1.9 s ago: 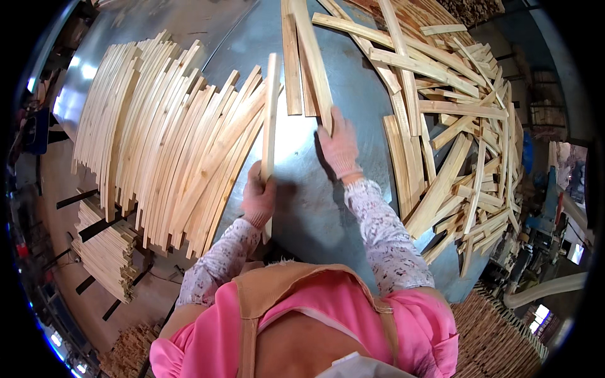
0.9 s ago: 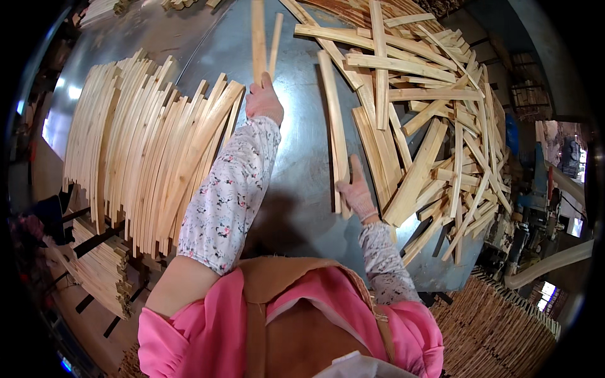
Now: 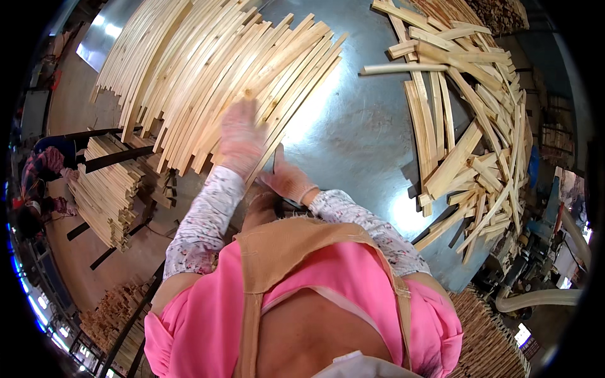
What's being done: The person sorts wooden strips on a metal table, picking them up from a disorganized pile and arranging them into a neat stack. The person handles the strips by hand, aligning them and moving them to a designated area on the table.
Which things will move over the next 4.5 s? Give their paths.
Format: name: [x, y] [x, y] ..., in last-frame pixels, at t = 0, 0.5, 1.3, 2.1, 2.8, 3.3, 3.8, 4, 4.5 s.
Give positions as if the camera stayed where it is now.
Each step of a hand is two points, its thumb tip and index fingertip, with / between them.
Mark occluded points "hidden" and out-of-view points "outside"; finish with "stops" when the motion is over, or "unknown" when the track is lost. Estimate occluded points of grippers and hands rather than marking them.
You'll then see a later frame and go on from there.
pale wooden strip: [284, 61] [300, 78] [287, 90] hidden hidden hidden hidden hidden hidden
wide tan wooden strip: hidden [312, 130] [299, 125] [299, 125] [299, 125] [299, 108] [296, 119] [300, 125] hidden
light wooden strip: [405, 68] [405, 68] [405, 68] [380, 109] [361, 138] [302, 149] hidden hidden hidden
batch of aligned wooden strips: [227, 90] [227, 90] [227, 90] [227, 90] [227, 90] [227, 90] [227, 90] [227, 90] [243, 108]
left hand: [267, 125]/[255, 103] [272, 147]/[263, 133] [246, 115]/[235, 104] [186, 265]/[190, 269] [278, 177]/[286, 173] [283, 179]/[280, 165] [240, 141]/[237, 132] [168, 122]/[155, 119] [156, 120]/[147, 121]
right hand: [264, 175]/[285, 148] [303, 146]/[301, 145] [354, 79]/[348, 64] [414, 43]/[415, 32] [377, 108]/[379, 109] [335, 87]/[339, 95] [321, 93]/[320, 95] [331, 100]/[328, 100] [313, 90]/[337, 88]

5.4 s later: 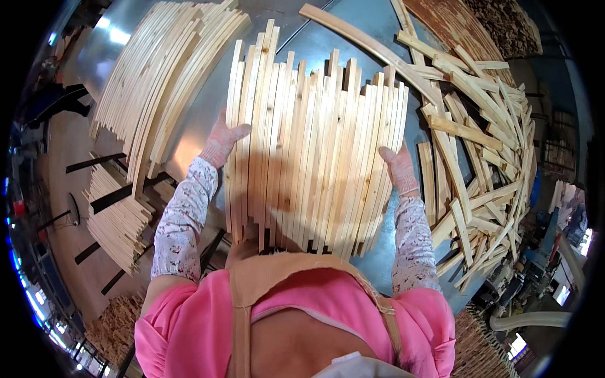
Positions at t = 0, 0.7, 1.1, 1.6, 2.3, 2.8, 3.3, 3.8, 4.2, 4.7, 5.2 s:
batch of aligned wooden strips: [314, 156] outside [262, 161] [263, 172] [263, 164] [263, 164] [245, 151] [185, 94] [162, 84] stops
pale wooden strip: hidden hidden hidden hidden [281, 117] [189, 63] hidden hidden hidden hidden hidden
left hand: [250, 127]/[235, 105] [169, 12]/outside [173, 142]/[182, 111] [199, 161]/[201, 139] [251, 188]/[240, 171] [175, 123]/[160, 106] [163, 126]/[138, 100] [126, 81]/[117, 62] [128, 79]/[123, 60] [130, 82]/[125, 74] [125, 76]/[121, 75]
right hand: [381, 148]/[390, 132] [466, 123]/[483, 107] [377, 208]/[405, 182] [347, 191]/[356, 177] [324, 71]/[324, 58] [359, 174]/[374, 160] [313, 171]/[327, 159] [234, 104]/[256, 99] [188, 28]/[202, 12] [136, 21]/[149, 3] [140, 49]/[147, 26]

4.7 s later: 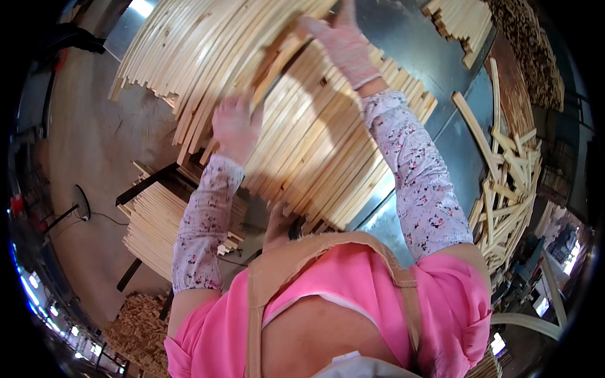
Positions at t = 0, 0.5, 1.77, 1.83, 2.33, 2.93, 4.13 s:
few pale wooden strips: [279, 61] [279, 55] [144, 235] [149, 225] hidden hidden hidden
wide golden wooden strip: hidden hidden hidden hidden hidden [480, 208] [423, 213]
left hand: [266, 105]/[250, 87] [258, 94]/[241, 85] [183, 241]/[163, 251] [189, 232]/[174, 242] [202, 217]/[196, 220] [380, 220]/[376, 215] [425, 226]/[425, 202]
right hand: [309, 20]/outside [351, 96]/[360, 61] [366, 166]/[371, 156] [368, 164]/[369, 160] [359, 178]/[360, 167] [482, 219]/[487, 215] [431, 233]/[435, 223]

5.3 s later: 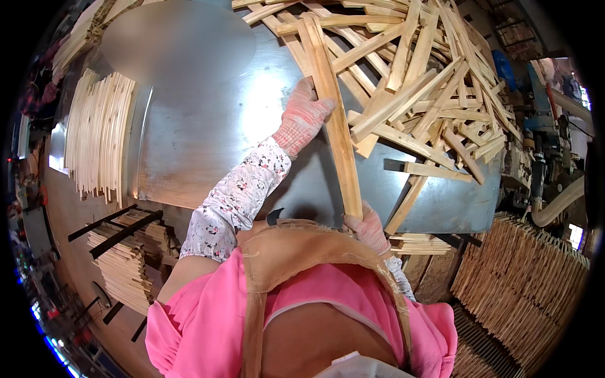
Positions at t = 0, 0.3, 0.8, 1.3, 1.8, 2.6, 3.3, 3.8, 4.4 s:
wide golden wooden strip: [334, 118] [341, 106] [334, 90] [468, 32] hidden hidden hidden hidden hidden
tan wooden strip: [313, 125] [313, 125] [313, 125] [312, 134] [246, 99] [206, 152] hidden hidden hidden
flat wooden strip: hidden hidden hidden [406, 45] [398, 42] [277, 168] [277, 168] [277, 168] [238, 107]
knotted wooden strip: hidden hidden hidden hidden hidden hidden [260, 82] [206, 159] [129, 248]
left hand: [333, 100]/[323, 85] [340, 89]/[337, 72] [327, 69]/[325, 60] [337, 109]/[327, 89] [261, 133]/[249, 112] [209, 226]/[200, 226] [210, 313]/[213, 307] [217, 208]/[222, 201] [147, 245]/[150, 244]
right hand: [344, 215]/[345, 204] [373, 191]/[387, 169] [360, 180]/[367, 158] [456, 42]/[471, 46] [387, 69]/[406, 69] [349, 69]/[337, 54] [238, 76]/[238, 66] [203, 107]/[196, 114] [254, 126]/[254, 118]

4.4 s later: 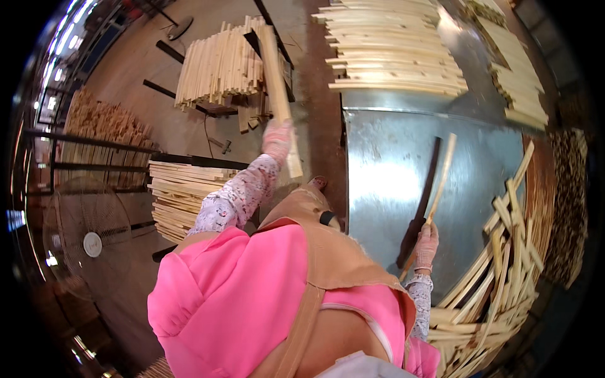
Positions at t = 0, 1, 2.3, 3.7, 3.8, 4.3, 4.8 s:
broad pale wooden strip: hidden hidden [435, 298] [429, 118] [408, 101] hidden hidden
small bunch of wooden strips: hidden hidden hidden hidden hidden [517, 249] [503, 244]
left hand: [289, 121]/[288, 122] [244, 64]/[240, 65] [412, 289]/[410, 282] [371, 123]/[385, 105] [362, 111]/[374, 96] [482, 180]/[499, 164] [463, 200]/[475, 193]
right hand: [423, 225]/[426, 220] [409, 120]/[412, 123] [425, 334]/[427, 346] [384, 162]/[387, 162] [397, 172]/[401, 173] [518, 243]/[509, 240] [487, 232]/[486, 230]

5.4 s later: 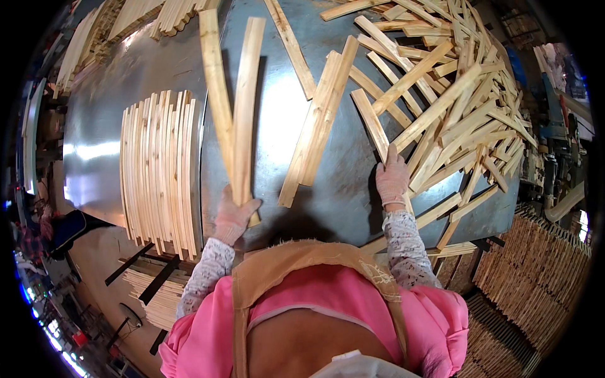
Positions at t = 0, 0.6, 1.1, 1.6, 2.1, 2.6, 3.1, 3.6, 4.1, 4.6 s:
pair of wooden strips: [234, 118] [194, 171] [194, 171] hidden hidden hidden hidden hidden hidden hidden
small bunch of wooden strips: [320, 121] [314, 129] [246, 165] [220, 160] [226, 159] [213, 178] [213, 178] [213, 178] [213, 178] hidden
long wooden strip: [291, 47] [291, 47] [291, 47] [291, 47] [277, 36] [215, 131] [162, 157] [177, 146] [157, 189] [242, 105]
golden wooden strip: hidden [359, 72] [359, 72] [359, 72] [359, 72] [359, 72] [359, 72] [356, 71] [296, 83] [286, 235]
left hand: [257, 202]/[234, 186] [302, 180]/[294, 157] [227, 208]/[242, 201] [230, 230]/[206, 212] [233, 237]/[210, 221] [195, 214]/[159, 200] [177, 200]/[159, 190] [170, 202]/[170, 196] [140, 196]/[140, 191] [255, 153]/[250, 141]
right hand: [377, 165]/[392, 147] [328, 122]/[324, 122] [250, 167]/[250, 156] [234, 166]/[232, 148] [244, 34]/[267, 19] [202, 127]/[177, 130] [189, 95]/[198, 87] [328, 110]/[314, 84] [283, 87]/[285, 76] [281, 170]/[278, 154]

